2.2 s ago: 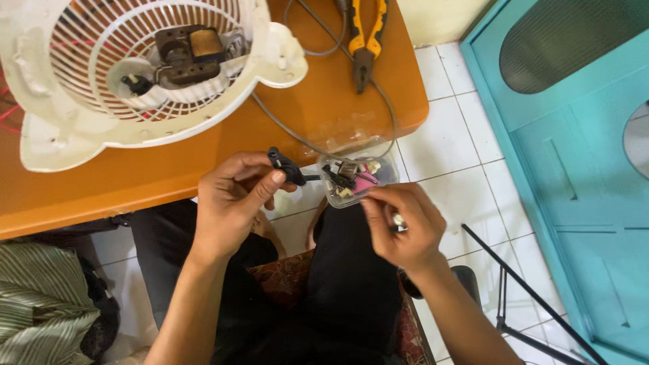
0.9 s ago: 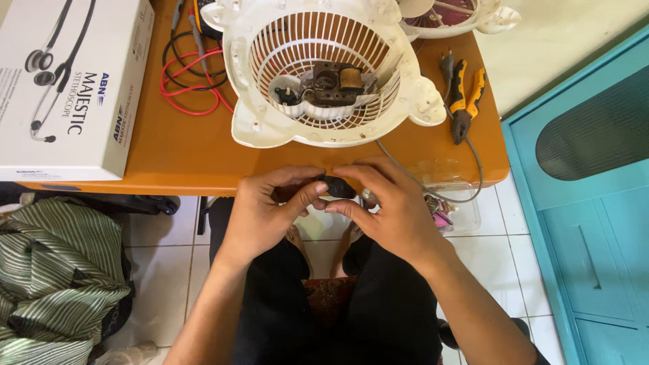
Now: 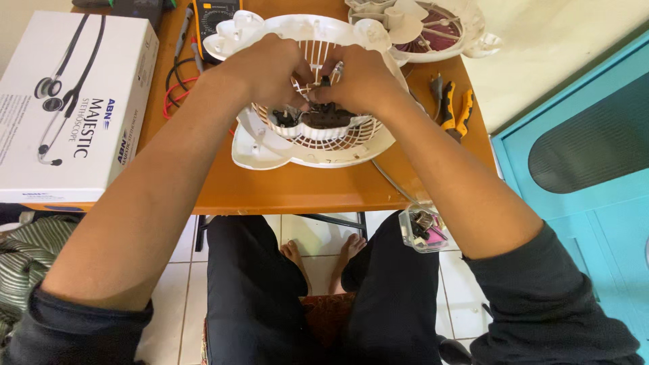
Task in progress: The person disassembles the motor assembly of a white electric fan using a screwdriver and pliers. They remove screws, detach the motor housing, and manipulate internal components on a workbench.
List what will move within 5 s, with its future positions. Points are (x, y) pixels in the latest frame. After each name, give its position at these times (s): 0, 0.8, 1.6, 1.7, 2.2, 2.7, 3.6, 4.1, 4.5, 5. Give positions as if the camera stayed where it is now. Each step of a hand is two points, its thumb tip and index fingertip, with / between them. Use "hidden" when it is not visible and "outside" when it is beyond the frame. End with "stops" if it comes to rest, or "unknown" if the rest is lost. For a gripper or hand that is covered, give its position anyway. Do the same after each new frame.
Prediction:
black motor bearing bracket: (312, 98) (314, 94) (315, 91) (313, 91) (299, 40) (299, 59) (301, 92) stops
black motor bearing bracket: (419, 229) (419, 229) (419, 229) (419, 229) (419, 229) (419, 229) hidden hidden (464, 231) (466, 233)
clear and yellow screwdriver: (336, 72) (329, 80) (358, 22) (353, 33) (351, 48) (382, 87) (480, 251) (484, 249) (501, 262) (503, 258)
left hand: (298, 109)/(307, 82) (303, 116)/(311, 88) (302, 106)/(329, 80) (301, 103)/(327, 84) (289, 57)/(287, 37) (345, 92)/(343, 84) (432, 237)/(429, 232) (439, 239)/(442, 236) (460, 228)/(459, 224) (457, 235)/(456, 210)
right hand: (319, 102)/(333, 78) (315, 105)/(322, 79) (339, 31)/(348, 15) (338, 43)/(343, 31) (337, 58)/(342, 46) (360, 91)/(362, 82) (463, 229)/(471, 230) (471, 226)/(473, 227) (485, 235)/(486, 230) (483, 243)/(477, 232)

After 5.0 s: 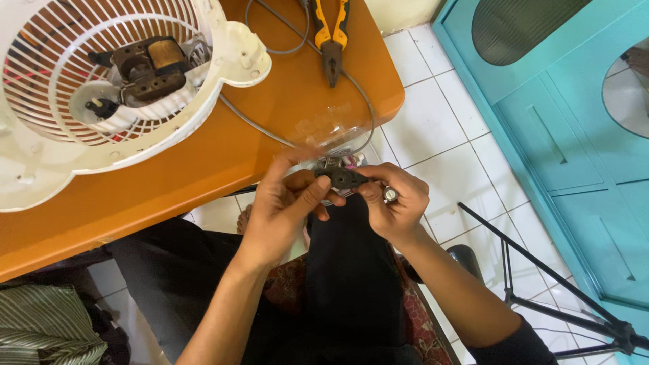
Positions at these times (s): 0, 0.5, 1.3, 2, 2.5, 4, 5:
white fan housing with grille: (117, 71) (117, 71) (117, 71) (103, 41) (89, 39) (119, 31) (139, 50)
fan motor with copper coil: (150, 69) (150, 69) (150, 69) (131, 49) (127, 48) (148, 38) hidden
black motor bearing bracket: (343, 178) (321, 191) (15, 3) outside outside (3, 92) outside
clear and yellow screwdriver: (389, 194) (381, 195) (89, 15) (128, 32) hidden hidden outside
red multimeter test lead: outside outside outside outside outside (18, 111) (10, 123)
left hand: (324, 187)/(321, 156) (306, 214)/(304, 194) outside (61, 25)/(32, 3) (48, 41)/outside (1, 93)/outside outside
right hand: (361, 185)/(362, 172) (356, 184)/(353, 192) (61, 67)/(71, 19) (126, 89)/(111, 22) (129, 88)/(121, 20) (157, 78)/(126, 9) outside

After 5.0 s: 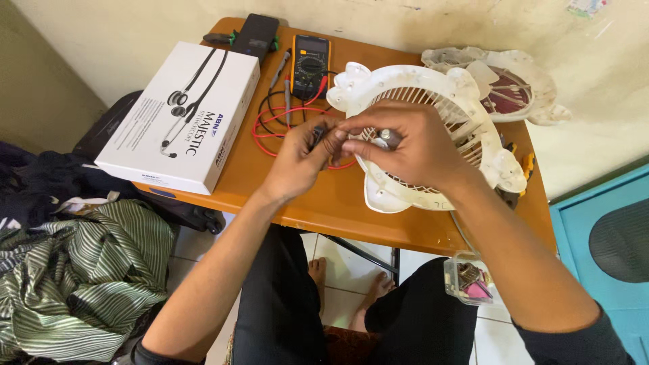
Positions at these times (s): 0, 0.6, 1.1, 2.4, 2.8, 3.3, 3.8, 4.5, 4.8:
fan motor with copper coil: hidden (423, 166) (423, 166) (423, 166) (417, 148) (411, 145) (416, 132) (417, 139) (417, 137)
black motor bearing bracket: (318, 135) (466, 231) (496, 297) (455, 155) (397, 115) (392, 116) (388, 110) (397, 115) hidden
clear and yellow screwdriver: (386, 137) (559, 252) (559, 331) (482, 179) (469, 167) (454, 153) (441, 140) (443, 129) (442, 125)
left hand: (339, 135)/(346, 136) (497, 238)/(489, 235) (506, 308)/(507, 298) (454, 158)/(458, 156) (390, 126)/(390, 108) (393, 122)/(391, 105) (392, 118)/(392, 105) (396, 112)/(387, 104) (398, 142)/(408, 128)
right hand: (358, 141)/(353, 129) (509, 248)/(513, 233) (528, 317)/(530, 307) (457, 177)/(461, 164) (416, 173)/(417, 130) (414, 168)/(435, 128) (418, 147)/(432, 123) (426, 144)/(428, 119) (428, 137)/(430, 113)

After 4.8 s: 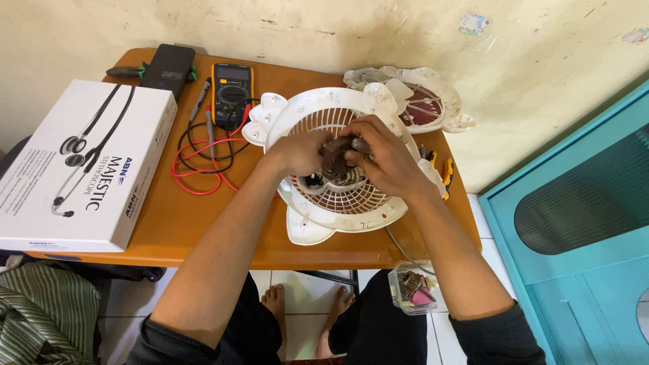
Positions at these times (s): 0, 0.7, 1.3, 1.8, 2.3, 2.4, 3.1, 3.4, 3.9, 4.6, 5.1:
left hand: (326, 161)/(335, 145) (321, 169)/(334, 167) (327, 171)/(339, 158) (318, 155)/(333, 156) (317, 164)/(333, 158) (321, 155)/(335, 159) (323, 158)/(335, 165) (325, 171)/(343, 167) (328, 174)/(333, 173) (325, 171)/(329, 169) (323, 159)/(333, 167)
right hand: (347, 158)/(345, 135) (354, 154)/(348, 138) (352, 159)/(346, 142) (351, 160)/(344, 141) (352, 158)/(346, 140) (354, 159)/(347, 140) (357, 152)/(351, 136) (358, 150)/(352, 135) (356, 155)/(351, 139) stops

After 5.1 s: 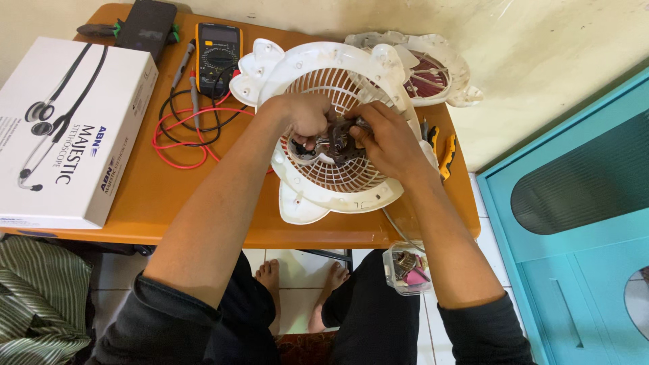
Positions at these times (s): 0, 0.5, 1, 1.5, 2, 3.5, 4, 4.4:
white fan housing with grille: (335, 128) (334, 127) (334, 126) (336, 124) (332, 126) (329, 128) (323, 127) (315, 124)
fan motor with copper coil: (342, 138) (341, 138) (340, 138) (340, 139) (338, 145) (335, 148) (333, 141) (328, 126)
left hand: (321, 131)/(331, 141) (320, 131)/(328, 140) (317, 128)/(325, 135) (332, 122)/(340, 124) (323, 124)/(330, 124) (315, 146)/(325, 139) (315, 138)/(318, 145) (310, 127)/(320, 125)
right hand: (353, 130)/(351, 116) (353, 131)/(350, 116) (353, 129)/(351, 116) (350, 131)/(350, 117) (349, 134)/(352, 119) (340, 140)/(342, 125) (342, 129)/(344, 106) (347, 156)/(359, 106)

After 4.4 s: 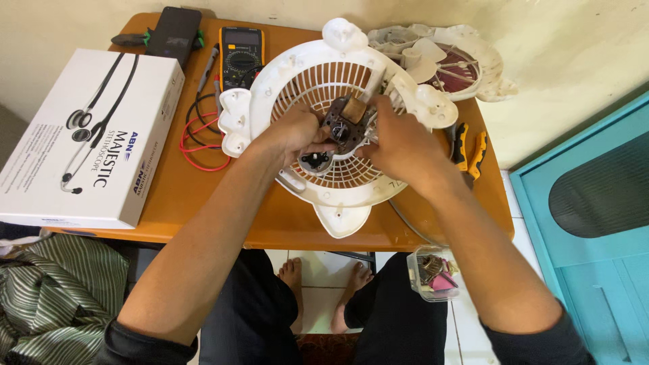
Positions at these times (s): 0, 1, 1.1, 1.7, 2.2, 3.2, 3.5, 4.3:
clear and yellow screwdriver: (371, 127) (374, 116) (375, 116) (379, 117) (373, 118) (394, 101) (464, 149) (416, 124)
left hand: (327, 127)/(338, 124) (330, 147)/(343, 131) (328, 147)/(339, 133) (325, 139)/(338, 127) (324, 138)/(332, 122) (340, 132)/(335, 142) (341, 131)/(338, 142) (348, 126)/(346, 137)
right hand: (365, 157)/(378, 103) (363, 148)/(374, 94) (362, 149)/(373, 95) (360, 147)/(357, 102) (361, 155)/(360, 96) (369, 111)/(379, 89) (504, 92)/(467, 100) (417, 110)/(423, 113)

